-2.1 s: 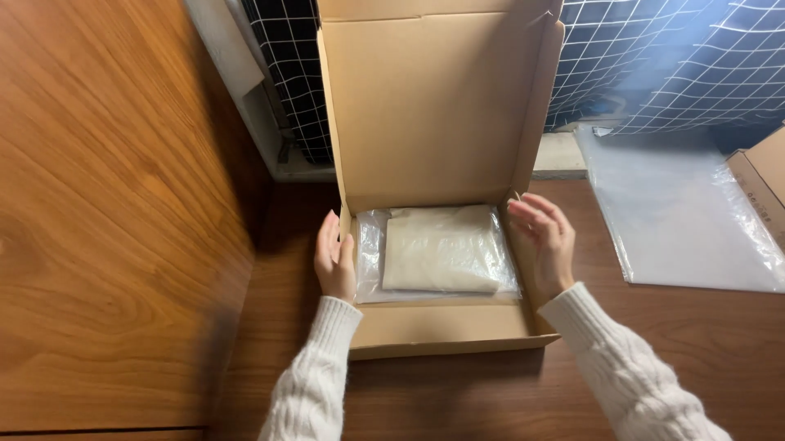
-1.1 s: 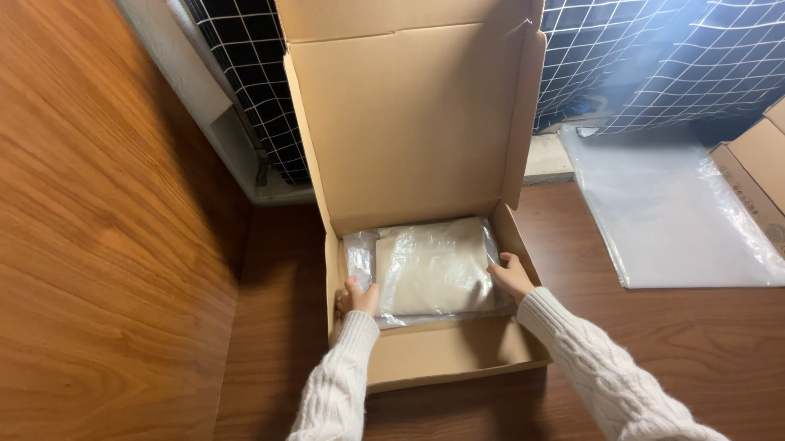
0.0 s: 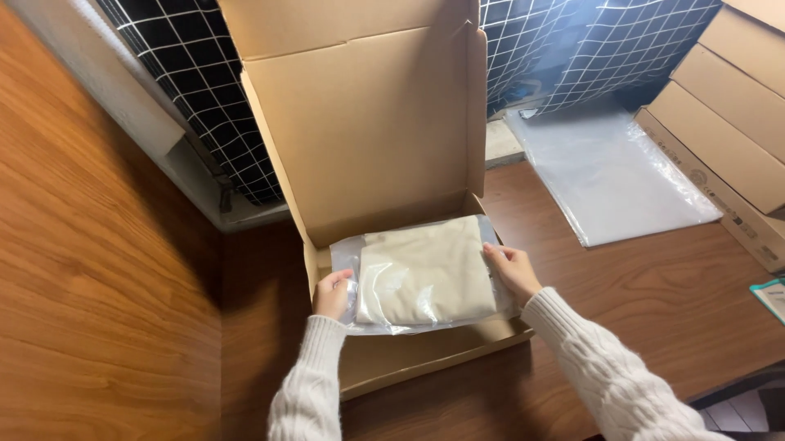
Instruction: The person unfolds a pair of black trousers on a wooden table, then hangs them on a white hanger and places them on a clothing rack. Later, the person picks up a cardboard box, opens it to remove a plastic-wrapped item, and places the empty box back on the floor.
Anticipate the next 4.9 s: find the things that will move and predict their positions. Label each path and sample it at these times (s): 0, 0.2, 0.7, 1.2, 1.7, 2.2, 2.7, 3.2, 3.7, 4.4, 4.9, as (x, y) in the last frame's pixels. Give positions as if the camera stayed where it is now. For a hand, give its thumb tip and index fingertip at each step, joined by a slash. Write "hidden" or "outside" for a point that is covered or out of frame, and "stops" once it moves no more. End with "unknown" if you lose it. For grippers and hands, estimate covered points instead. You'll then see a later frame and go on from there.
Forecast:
brown cardboard mailer box: (386, 218) (386, 218) (386, 218) (386, 218) (386, 218) (386, 218) (386, 218) (396, 217) (406, 213) (435, 235) (458, 274)
folded beige garment in clear plastic bag: (420, 274) (456, 273) (610, 291) (644, 312) (643, 310) (662, 309) stops
left hand: (345, 283)/(352, 273) (369, 288)/(379, 269) (525, 294)/(532, 272) (582, 316)/(587, 294) (578, 326)/(583, 305) (569, 280)/(566, 259) (336, 256)/(319, 237) (331, 240)/(295, 226) (349, 255)/(314, 245) (344, 248)/(295, 220) (339, 284)/(279, 250)
right hand: (483, 249)/(480, 256) (535, 249)/(531, 253) (686, 274)/(684, 271) (704, 299)/(705, 299) (706, 297)/(712, 295) (721, 256)/(724, 242) (576, 203)/(571, 188) (489, 174)/(489, 164) (504, 181)/(491, 175) (575, 168)/(541, 146) (591, 202)/(585, 171)

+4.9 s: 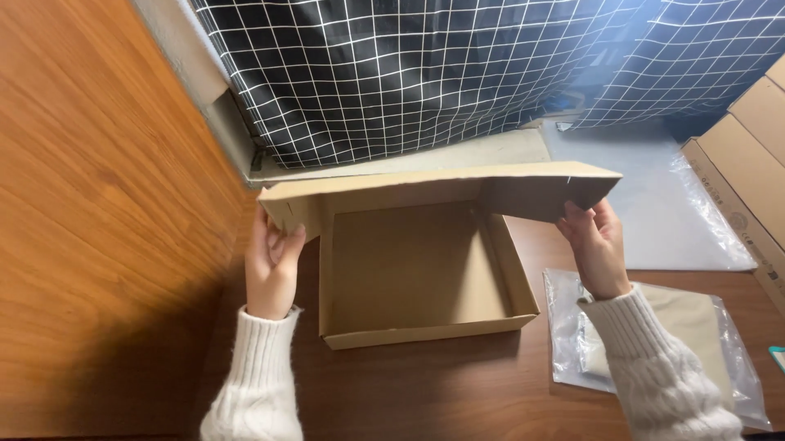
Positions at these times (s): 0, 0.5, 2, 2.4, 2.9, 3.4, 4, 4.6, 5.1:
brown cardboard mailer box: (423, 245) (429, 252) (427, 235) (434, 223) (429, 231) (433, 240) (431, 244) (426, 258) (418, 270)
left hand: (306, 226)/(262, 187) (299, 295)/(300, 244) (334, 322)/(348, 283) (329, 283)/(307, 241) (319, 288)/(308, 266) (302, 292)/(302, 268) (327, 305)/(304, 282) (304, 297)/(302, 298) (325, 308)/(308, 315)
right hand: (572, 204)/(575, 174) (572, 253)/(567, 215) (536, 291)/(534, 260) (576, 255)/(570, 214) (588, 255)/(586, 218) (611, 257)/(585, 233) (558, 276)/(576, 248) (570, 274)/(562, 277) (527, 296)/(533, 301)

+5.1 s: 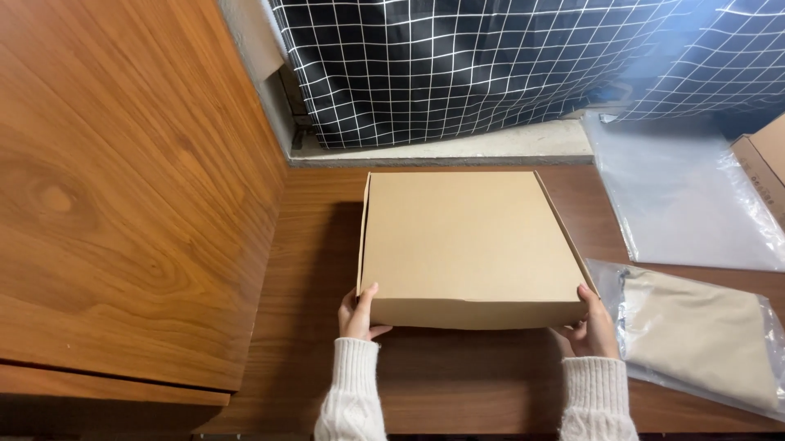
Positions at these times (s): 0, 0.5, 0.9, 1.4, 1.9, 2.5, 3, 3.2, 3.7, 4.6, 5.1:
brown cardboard mailer box: (469, 249) (466, 255) (436, 319) (342, 435) outside outside outside outside outside outside outside
left hand: (378, 279)/(356, 287) (376, 356)/(345, 344) outside outside outside outside outside outside outside outside outside
right hand: (581, 278)/(582, 284) (627, 321)/(608, 308) (640, 393)/(613, 369) outside outside outside outside outside outside outside outside

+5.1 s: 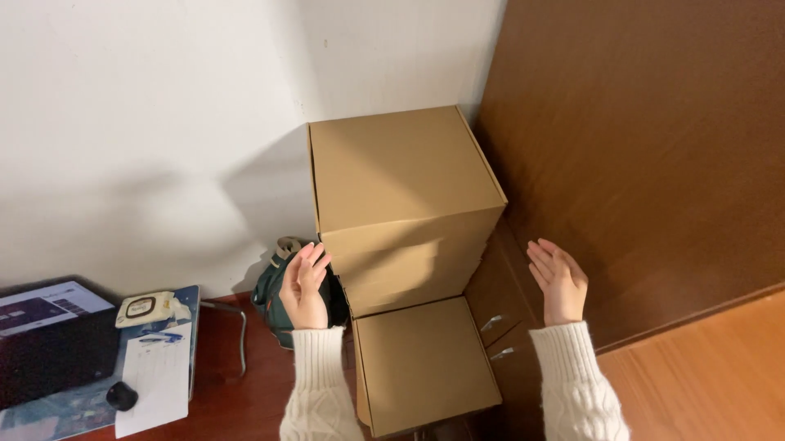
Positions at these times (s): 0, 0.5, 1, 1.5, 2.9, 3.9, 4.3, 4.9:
left hand: (306, 259)/(311, 246) (325, 336)/(339, 324) outside/(494, 432) outside outside outside outside outside
right hand: (558, 252)/(542, 241) (624, 415)/(604, 397) outside outside outside outside outside outside

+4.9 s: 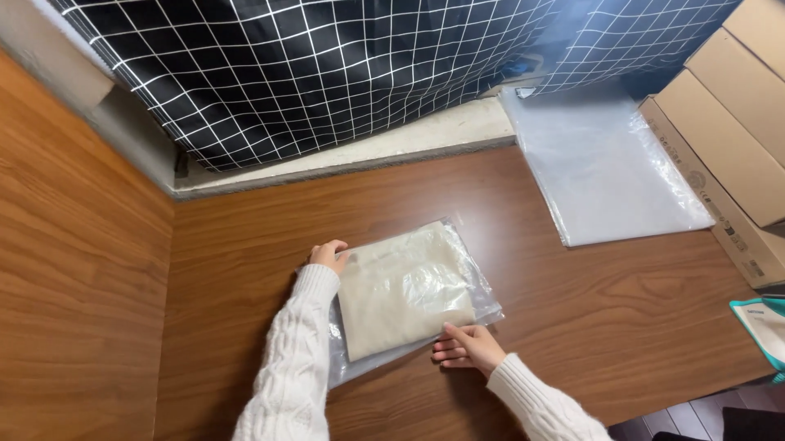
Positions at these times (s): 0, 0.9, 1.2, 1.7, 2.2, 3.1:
folded beige garment in clear plastic bag: (405, 294) (400, 275) (403, 273) (406, 271) (407, 255) (406, 205)
left hand: (347, 253)/(346, 248) (364, 288)/(363, 290) (303, 266)/(294, 263) (318, 265)/(310, 271) (328, 288)/(326, 294) (334, 245)/(327, 246)
right hand: (443, 324)/(437, 340) (409, 219)/(405, 207) (491, 245)/(490, 238) (481, 307)/(489, 309) (484, 264)/(489, 269) (477, 206)/(483, 200)

